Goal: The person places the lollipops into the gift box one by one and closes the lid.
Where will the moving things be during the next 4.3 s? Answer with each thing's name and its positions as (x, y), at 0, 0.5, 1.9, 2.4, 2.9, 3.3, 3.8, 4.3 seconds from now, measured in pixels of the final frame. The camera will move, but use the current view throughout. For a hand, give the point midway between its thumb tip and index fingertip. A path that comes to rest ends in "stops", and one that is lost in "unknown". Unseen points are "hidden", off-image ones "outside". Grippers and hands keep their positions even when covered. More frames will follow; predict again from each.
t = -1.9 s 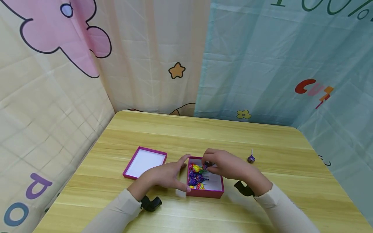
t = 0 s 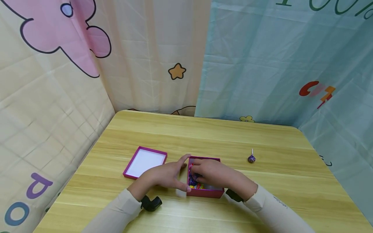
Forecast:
right hand: (193, 181) (193, 180) (227, 161) (244, 159) (248, 161) (249, 161) (249, 163) (246, 164)

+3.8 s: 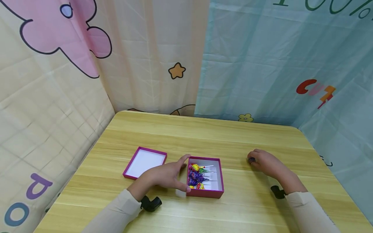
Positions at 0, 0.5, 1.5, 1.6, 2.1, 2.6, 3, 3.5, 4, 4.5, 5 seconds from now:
purple-wrapped lollipop: (252, 160) (250, 161) (238, 160) (237, 160) (230, 161) (217, 165) (209, 168) (203, 173) (198, 179) (196, 182) (195, 183)
right hand: (249, 163) (246, 165) (235, 165) (234, 165) (227, 167) (214, 170) (206, 172) (198, 179) (195, 184) stops

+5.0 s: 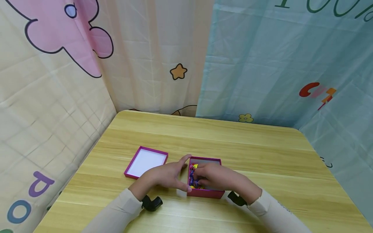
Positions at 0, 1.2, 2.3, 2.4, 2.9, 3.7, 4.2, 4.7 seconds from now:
magenta gift box lid: (147, 162) (147, 162) (147, 162) (147, 162) (147, 162) (146, 165) (154, 154) (176, 142)
right hand: (196, 185) (210, 172) (185, 166) (179, 168) (154, 173) (155, 171) (164, 158) (188, 144)

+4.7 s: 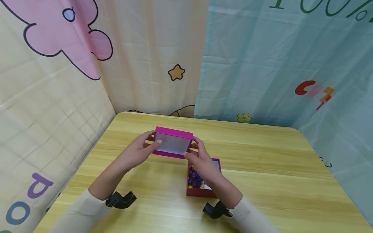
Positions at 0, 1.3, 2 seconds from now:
magenta gift box lid: (173, 142) (205, 159) (207, 170)
left hand: (158, 138) (188, 169) (192, 180)
right hand: (185, 145) (218, 173) (219, 187)

